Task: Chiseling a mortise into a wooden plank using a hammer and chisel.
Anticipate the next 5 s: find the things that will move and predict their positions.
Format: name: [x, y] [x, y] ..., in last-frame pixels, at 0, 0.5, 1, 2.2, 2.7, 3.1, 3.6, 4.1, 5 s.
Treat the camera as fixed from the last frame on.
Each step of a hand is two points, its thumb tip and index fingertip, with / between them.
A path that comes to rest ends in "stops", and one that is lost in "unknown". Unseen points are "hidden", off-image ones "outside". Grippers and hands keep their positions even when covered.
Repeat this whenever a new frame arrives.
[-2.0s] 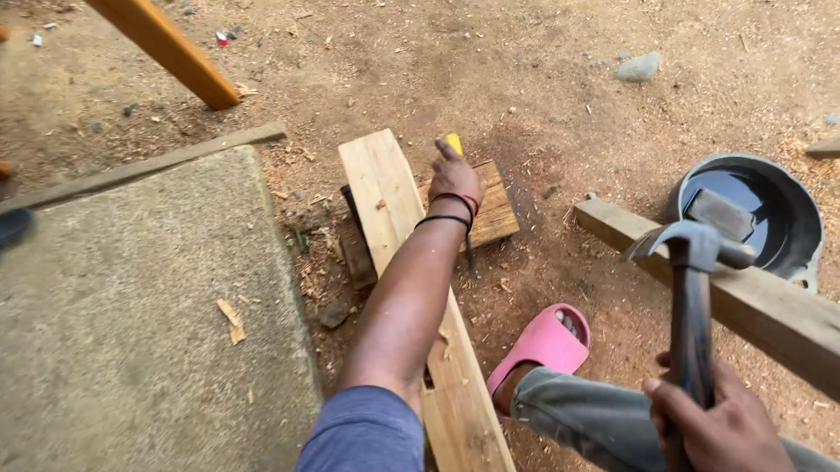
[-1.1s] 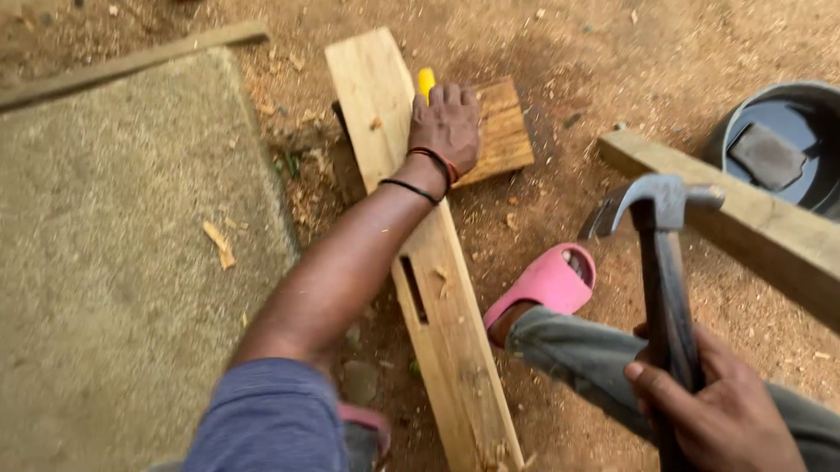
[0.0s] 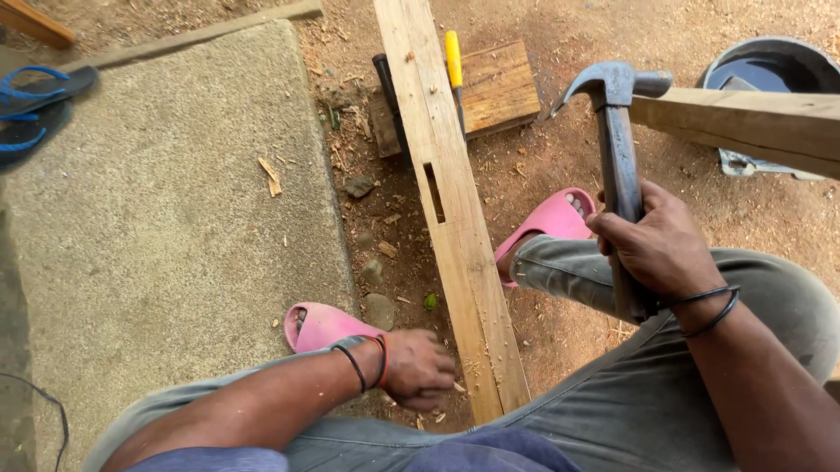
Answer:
claw hammer with dark handle: [619, 173] [611, 180] [611, 181] [608, 191] [606, 190] [591, 196] [579, 179] [570, 137] [562, 108]
left hand: [438, 405]/[441, 386] [479, 390]/[510, 353] [490, 340]/[487, 276] [509, 406]/[519, 400] [513, 409]/[545, 388] [490, 408]/[505, 387] [517, 389]/[512, 357] [537, 373]/[540, 367] [525, 387]/[514, 373]
right hand: [592, 219]/[601, 212] [589, 225]/[598, 217] [587, 225]/[596, 217] [585, 234]/[594, 220] [586, 238]/[593, 226] [573, 243]/[585, 228] [560, 235]/[570, 217] [545, 188]/[563, 178] [543, 145]/[555, 149]

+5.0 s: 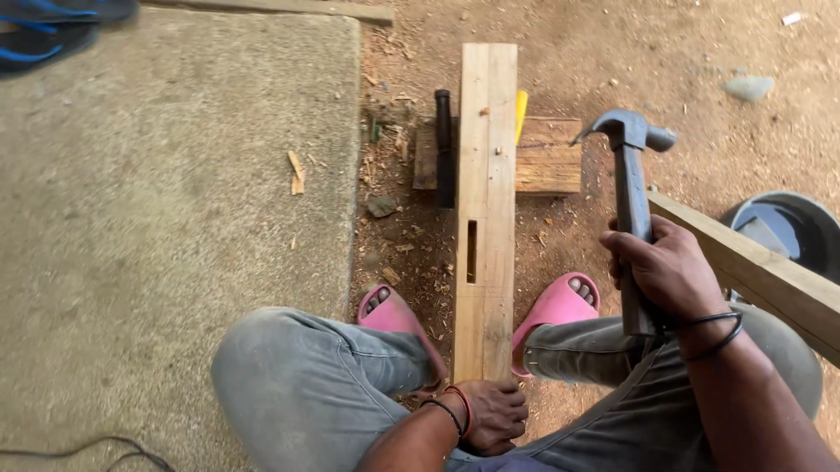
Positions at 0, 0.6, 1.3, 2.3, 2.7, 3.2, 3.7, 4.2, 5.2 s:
claw hammer with dark handle: [633, 207] [643, 218] [640, 218] [628, 301] [635, 305] [636, 280] [559, 253] stops
wide chisel with dark handle: [445, 148] [445, 148] [378, 115] [516, 193] [520, 205] [520, 211] hidden hidden hidden
left hand: [512, 445]/[503, 427] [431, 118]/[424, 121] [371, 83]/[379, 92] [547, 203]/[529, 206] [545, 218]/[525, 216] [544, 223]/[528, 220] [538, 220]/[536, 208] [528, 218]/[529, 208] [522, 240]/[519, 227]
right hand: [606, 235]/[612, 239] [619, 236]/[625, 242] [613, 246]/[624, 242] [612, 354]/[624, 343] [614, 352]/[623, 344] [620, 342]/[648, 315] [572, 332]/[589, 260] [573, 329]/[588, 259] [564, 329]/[583, 262]

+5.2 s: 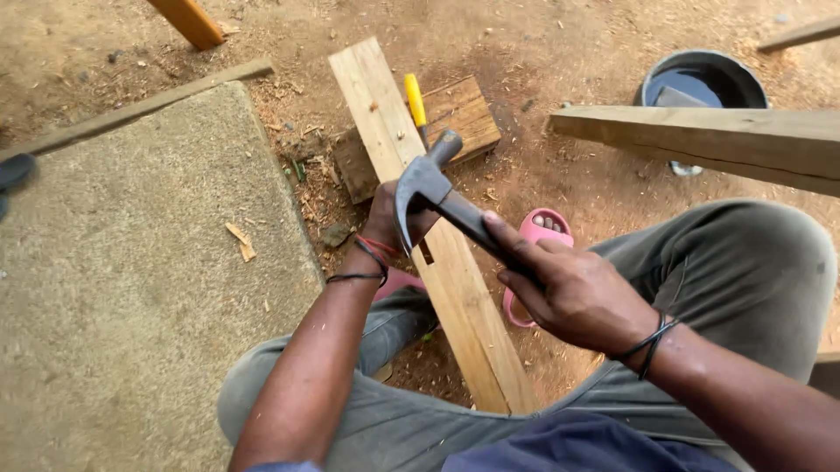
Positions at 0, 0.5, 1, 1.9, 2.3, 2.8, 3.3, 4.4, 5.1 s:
claw hammer with dark handle: [469, 220] [533, 188] [523, 195] [471, 232] [469, 217] [467, 217] [493, 220] [502, 206] [474, 229]
wide chisel with dark handle: hidden [452, 194] [419, 190] [409, 201] [405, 206] [431, 226] [458, 247] hidden hidden
left hand: [445, 220]/[437, 209] [482, 192]/[469, 193] [452, 193]/[444, 197] [438, 202]/[432, 193] [435, 205]/[435, 191] [425, 214]/[427, 207] [468, 236]/[460, 229] [452, 202]/[433, 205] [443, 213]/[439, 199]
right hand: [505, 287]/[491, 216] [555, 261]/[564, 191] [549, 272]/[556, 197] [516, 304]/[498, 229] [511, 299]/[500, 220] [510, 300]/[505, 222] [521, 284]/[516, 210] [539, 283]/[536, 206] [522, 300]/[504, 227]

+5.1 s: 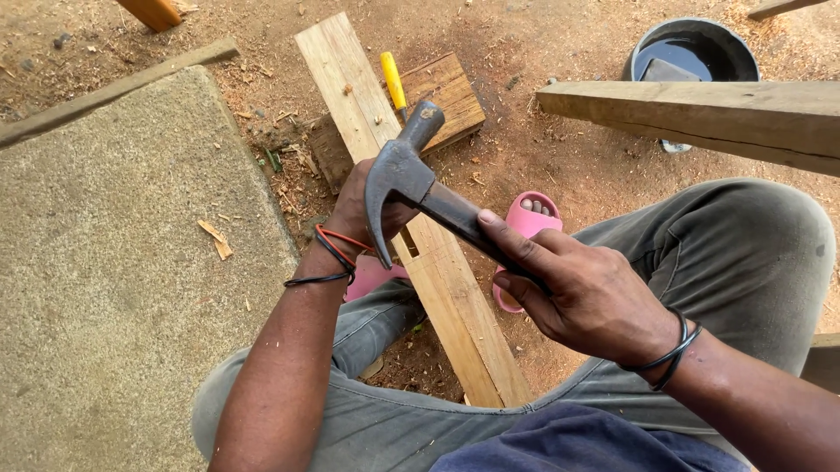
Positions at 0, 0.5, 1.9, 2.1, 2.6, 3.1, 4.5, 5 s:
claw hammer with dark handle: [455, 214] [452, 211] [430, 206] [429, 203] [433, 198] [426, 200] [535, 270] [506, 309]
wide chisel with dark handle: hidden hidden hidden hidden hidden hidden [349, 168] [367, 177]
left hand: [424, 196]/[419, 181] [427, 194]/[419, 173] [400, 195]/[395, 185] [398, 200]/[393, 190] [404, 191]/[393, 187] [405, 192]/[395, 192] [392, 159]/[377, 174] [410, 176]/[393, 185]
right hand: [508, 288]/[487, 211] [504, 283]/[484, 210] [483, 277]/[461, 204] [487, 278]/[465, 203] [490, 272]/[467, 199] [482, 279]/[464, 202] [560, 324]/[560, 271] [560, 340]/[555, 304]

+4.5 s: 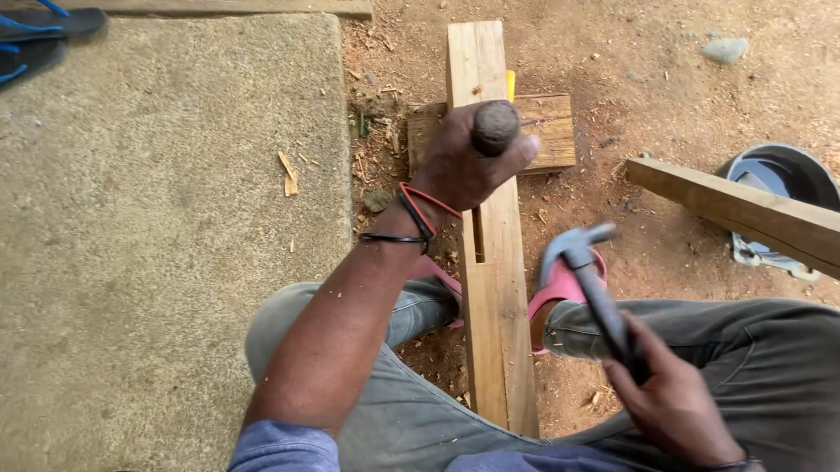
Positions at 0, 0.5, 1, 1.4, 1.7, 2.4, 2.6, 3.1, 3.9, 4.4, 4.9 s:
claw hammer with dark handle: [601, 304] [553, 331] [589, 307] [642, 268] [622, 238] [598, 260] [630, 251] [624, 247] [580, 268] [564, 275] [555, 284]
wide chisel with dark handle: [491, 142] [501, 156] [516, 182] [509, 190] [512, 214] [521, 271] [496, 180] [518, 214] hidden hidden hidden
left hand: [538, 148]/[513, 157] [542, 170]/[521, 172] [552, 200]/[530, 202] [542, 203]/[522, 205] [526, 212]/[524, 203] [534, 269]/[520, 262] [533, 198]/[518, 200] [552, 234]/[539, 235] [535, 254]/[531, 233] [517, 251]/[518, 235] [518, 259]/[515, 246]
right hand: [608, 363]/[626, 315] [598, 379]/[603, 344] [613, 367]/[633, 359] [650, 333]/[668, 335] [647, 333]/[674, 292] [610, 323]/[625, 309] [639, 320]/[652, 305] [638, 326]/[654, 302] [607, 346]/[634, 316] [597, 346]/[624, 319] [590, 348]/[616, 320]

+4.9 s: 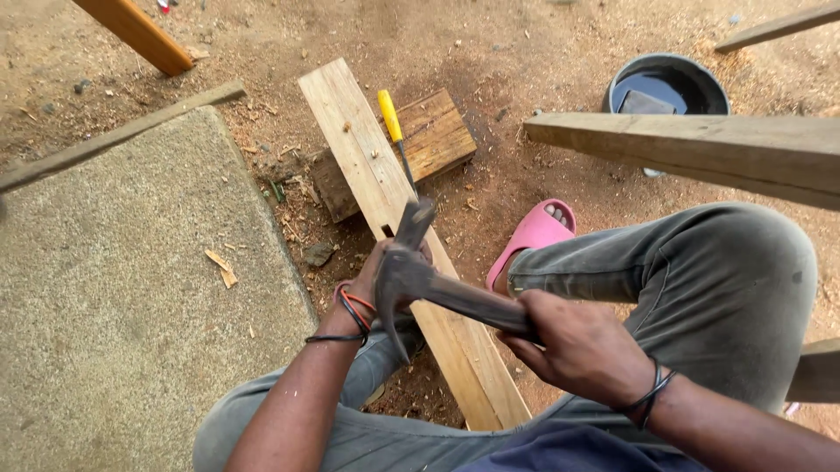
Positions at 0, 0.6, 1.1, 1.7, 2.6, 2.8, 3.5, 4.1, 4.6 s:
claw hammer with dark handle: [459, 298] [517, 253] [464, 278] [441, 285] [489, 241] [463, 239] [425, 243] [430, 243] [420, 245]
wide chisel with dark handle: hidden [411, 245] hidden hidden [372, 223] [365, 221] hidden hidden [373, 222]
left hand: [434, 280]/[428, 269] [440, 254]/[429, 254] [422, 256]/[414, 251] [422, 257]/[407, 263] [402, 228]/[397, 229] [409, 225]/[409, 213] [413, 227]/[398, 230] stops
right hand: [509, 346]/[525, 310] [537, 307]/[549, 286] [511, 328]/[524, 288] [499, 337]/[512, 291] [522, 301]/[535, 273] [504, 298]/[521, 267] [484, 301]/[514, 275] [484, 290]/[512, 266] [481, 296]/[504, 269]

